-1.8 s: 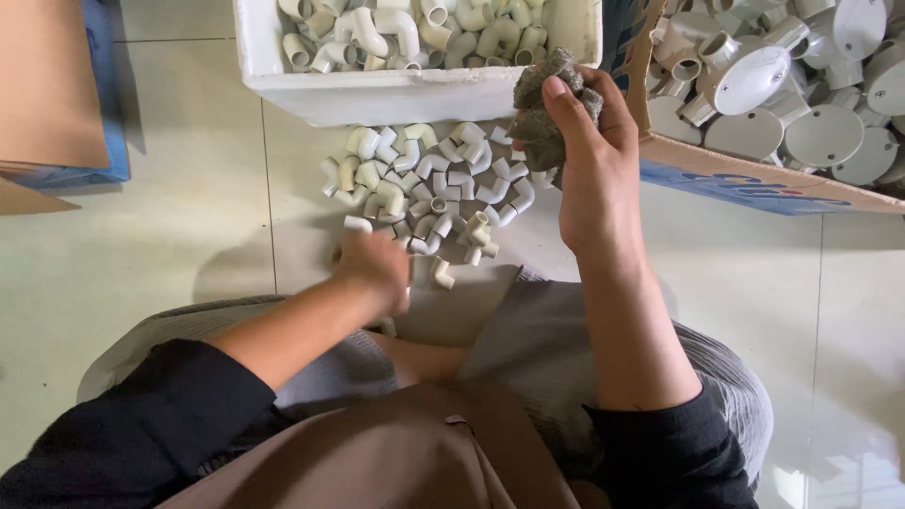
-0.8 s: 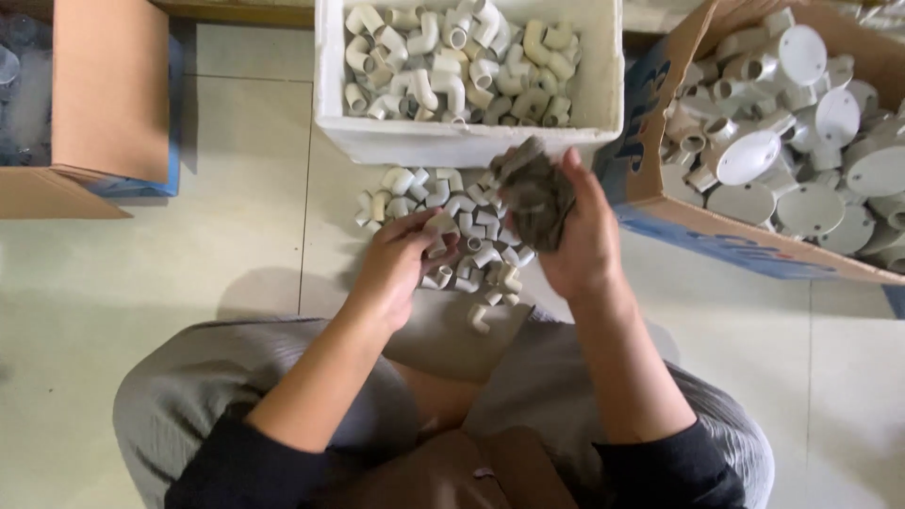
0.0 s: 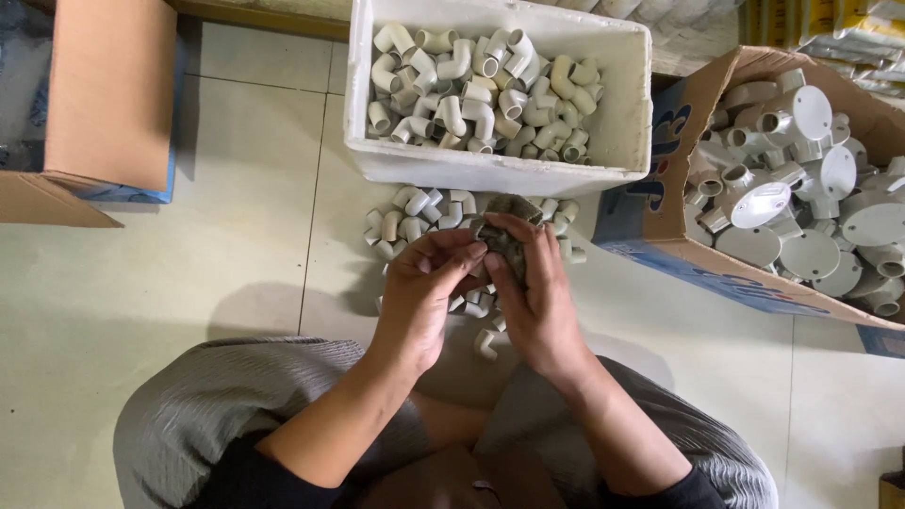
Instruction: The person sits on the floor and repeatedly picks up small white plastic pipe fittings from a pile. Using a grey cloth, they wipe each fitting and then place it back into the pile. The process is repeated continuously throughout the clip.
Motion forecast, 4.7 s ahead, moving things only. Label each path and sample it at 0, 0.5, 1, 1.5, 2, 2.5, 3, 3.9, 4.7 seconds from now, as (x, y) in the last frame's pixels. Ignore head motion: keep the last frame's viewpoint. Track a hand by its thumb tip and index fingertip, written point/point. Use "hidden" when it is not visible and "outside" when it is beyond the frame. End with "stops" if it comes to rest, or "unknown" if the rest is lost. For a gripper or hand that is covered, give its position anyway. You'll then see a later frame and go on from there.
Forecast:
grey cloth: (506, 238) (528, 266) (541, 259) (526, 245) (543, 263) (555, 235) (523, 239) (513, 276) (598, 219)
white plastic elbow fitting: (477, 254) (521, 274) (522, 270) (509, 280) (519, 307) (508, 259) (503, 241) (477, 274) hidden
left hand: (482, 249)/(475, 236) (533, 283)/(521, 255) (521, 284)/(509, 250) (498, 268)/(499, 254) (511, 285)/(514, 284) (496, 259)/(512, 207) (500, 259)/(503, 265) (444, 242)/(469, 274) (454, 289)/(449, 286)
right hand: (491, 260)/(494, 219) (530, 232)/(512, 252) (532, 234)/(519, 249) (519, 256)/(516, 212) (524, 295)/(529, 239) (565, 230)/(555, 188) (527, 245)/(519, 210) (512, 257)/(505, 237) (611, 196)/(598, 182)

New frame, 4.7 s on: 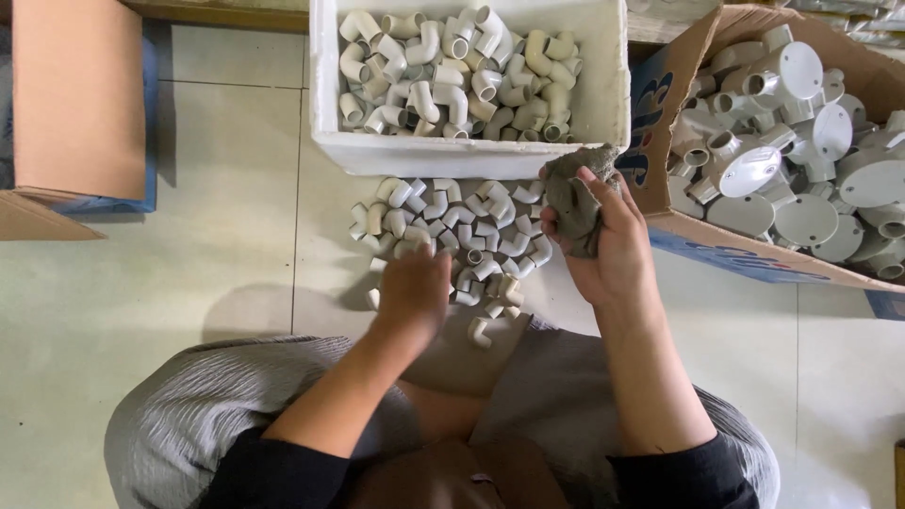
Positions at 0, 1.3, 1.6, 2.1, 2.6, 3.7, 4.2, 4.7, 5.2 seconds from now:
grey cloth: (577, 198) (506, 213) (515, 214) (503, 222) (454, 233) (509, 228) (498, 226) (492, 245) (574, 177)
white plastic elbow fitting: hidden (466, 233) (481, 239) (469, 242) (432, 231) (470, 229) (464, 243) (463, 244) (548, 125)
left hand: (442, 278)/(438, 276) (480, 250)/(459, 221) (486, 255)/(468, 228) (479, 258)/(462, 230) (431, 202)/(446, 221) (476, 245)/(478, 247) (468, 238)/(465, 256) (454, 217)/(480, 243) (465, 228)/(477, 280)
right hand: (587, 173)/(575, 160) (484, 228)/(477, 202) (505, 205)/(498, 205) (489, 234)/(495, 195) (461, 265)/(458, 214) (490, 230)/(503, 210) (477, 234)/(494, 221) (462, 250)/(463, 224) (583, 170)/(570, 138)

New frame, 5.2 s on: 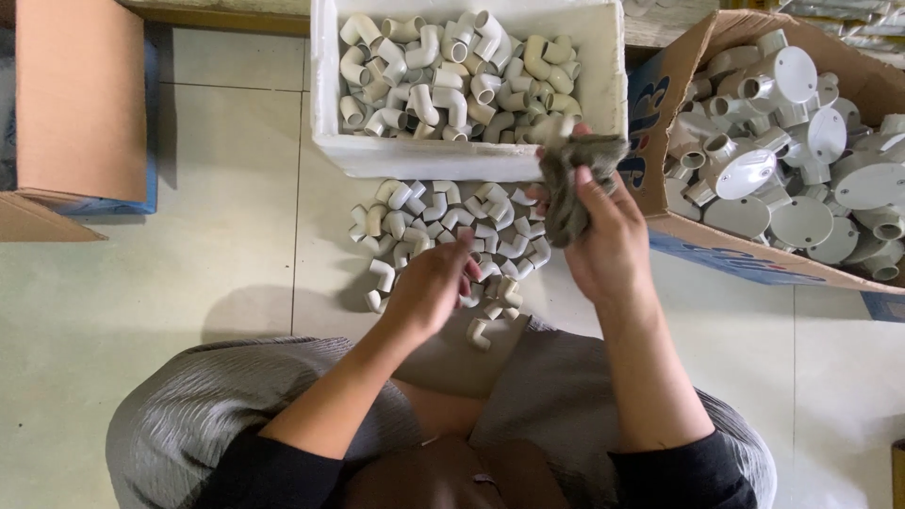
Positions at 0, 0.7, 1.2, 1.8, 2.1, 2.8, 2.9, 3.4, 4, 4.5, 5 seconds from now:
grey cloth: (574, 181) (573, 186) (478, 231) (495, 230) (488, 251) (505, 229) (503, 230) (515, 228) (530, 231) (520, 232) (509, 230)
white plastic elbow fitting: hidden (469, 247) (458, 247) (460, 238) (458, 249) (472, 237) (472, 237) (490, 226) (492, 234) (492, 240) (470, 226)
left hand: (466, 231)/(477, 283) (463, 246)/(453, 250) (454, 234)/(463, 232) (432, 206)/(459, 225) (445, 213)/(465, 251) (483, 232)/(470, 224) (491, 238)/(475, 221) (461, 225)/(465, 211) (501, 244)/(491, 201) (499, 248)/(488, 220) (472, 223)/(469, 215)
right hand: (583, 174)/(570, 143) (571, 179)/(574, 149) (482, 230)/(481, 219) (482, 235)/(478, 213) (449, 272)/(474, 237) (495, 235)/(492, 212) (496, 243)/(489, 208) (522, 215)/(503, 207) (521, 203)/(510, 209) (528, 224)/(512, 214) (480, 239)/(492, 223)

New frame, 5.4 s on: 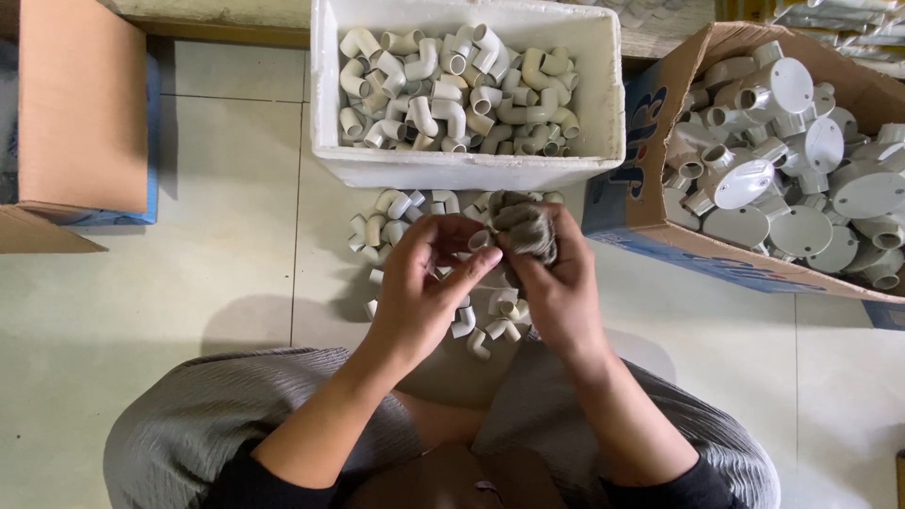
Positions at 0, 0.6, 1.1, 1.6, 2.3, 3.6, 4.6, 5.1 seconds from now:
grey cloth: (522, 233) (530, 240) (570, 209) (486, 226) (568, 215) (485, 250) (477, 287) (519, 329)
white plastic elbow fitting: (481, 242) (516, 272) (545, 154) hidden hidden hidden hidden hidden
white plastic elbow fitting: hidden hidden hidden hidden hidden (454, 251) (439, 253) (469, 305)
left hand: (497, 254)/(481, 234) (517, 284)/(513, 253) (463, 227)/(473, 235) (466, 244)/(464, 238) (549, 319)/(558, 299) (449, 263)/(461, 254) (450, 270)/(446, 238) (482, 325)/(479, 293)
right hand: (503, 234)/(509, 214) (514, 216)/(507, 218) (551, 189)/(557, 174) (498, 239)/(510, 180) (570, 195)/(582, 178) (466, 269)/(471, 220) (447, 300)/(471, 255) (491, 276)/(472, 278)

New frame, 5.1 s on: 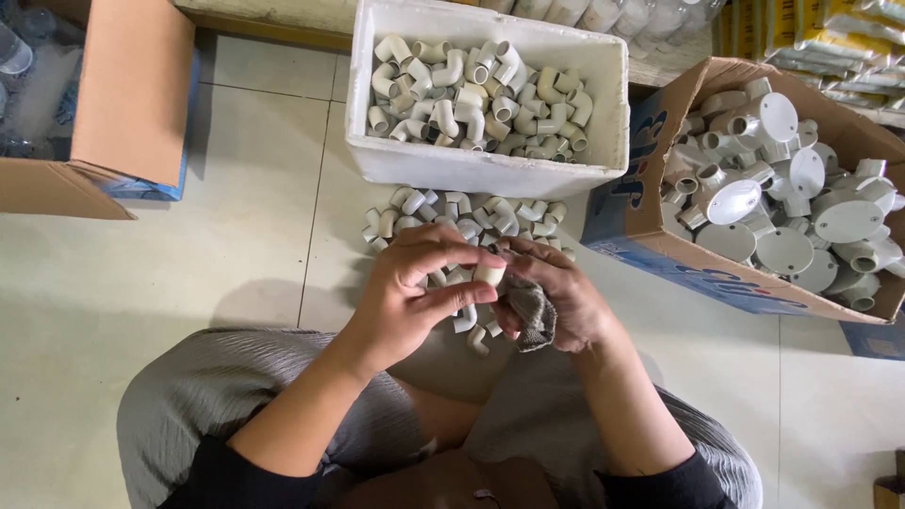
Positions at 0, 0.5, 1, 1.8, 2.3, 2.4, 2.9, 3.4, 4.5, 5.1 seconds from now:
grey cloth: (529, 307) (495, 259) (513, 272) (484, 244) (502, 267) (504, 278) (542, 288) (662, 232) (540, 260) (503, 272)
white plastic elbow fitting: (489, 273) (486, 238) (478, 230) (467, 217) (479, 273) (479, 287) (560, 324) hidden hidden hidden
white plastic elbow fitting: hidden hidden hidden hidden hidden hidden hidden hidden (502, 262) (482, 276)
left hand: (499, 292)/(500, 261) (483, 254)/(470, 262) (492, 263)/(491, 254) (465, 242)/(463, 215) (483, 294)/(478, 260) (482, 309)/(469, 273) (531, 341)/(544, 333) (526, 307)/(520, 315) (479, 274)/(499, 266) (469, 266)/(489, 284)
right hand: (506, 256)/(488, 259) (497, 242)/(486, 209) (515, 234)/(516, 249) (466, 247)/(470, 249) (491, 257)/(494, 238) (487, 279)/(500, 253) (533, 268)/(522, 243) (676, 203)/(670, 189) (565, 232)/(539, 219) (492, 263)/(487, 232)

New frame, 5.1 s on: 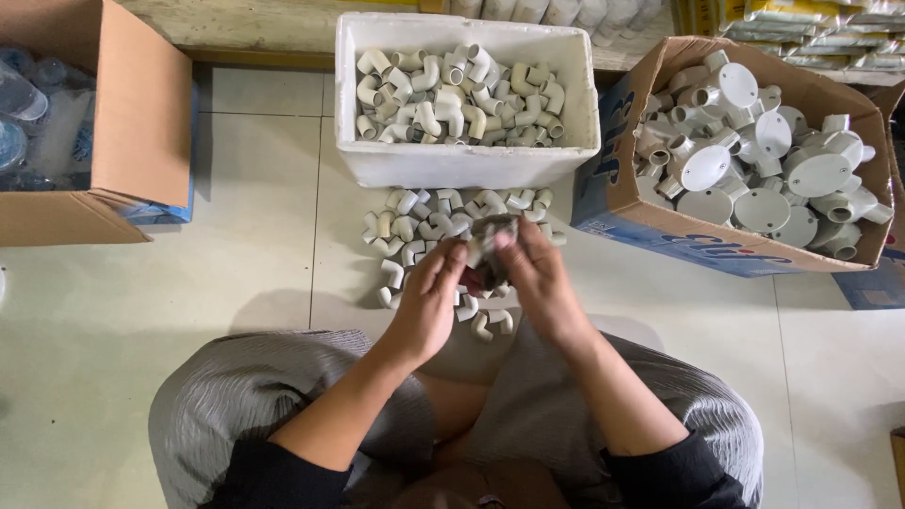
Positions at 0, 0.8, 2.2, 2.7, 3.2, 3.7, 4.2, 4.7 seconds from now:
grey cloth: (491, 247) (496, 273) (520, 251) (515, 242) (505, 253) (489, 264) stops
white plastic elbow fitting: (472, 253) (476, 257) (528, 280) (471, 236) (477, 240) (471, 250) (464, 260) (465, 267)
left hand: (460, 244)/(481, 262) (457, 239)/(473, 266) (515, 294)/(533, 272) (457, 239)/(462, 247) (471, 256)/(449, 237) (479, 282)/(473, 241) (457, 248)/(471, 265) (461, 250)/(478, 260)
right hand: (479, 238)/(474, 213) (487, 251)/(472, 238) (504, 236)/(502, 225) (540, 229)/(528, 203) (500, 237)/(495, 232) (479, 255)/(496, 255) (468, 252)/(480, 242) (488, 284)/(482, 235)

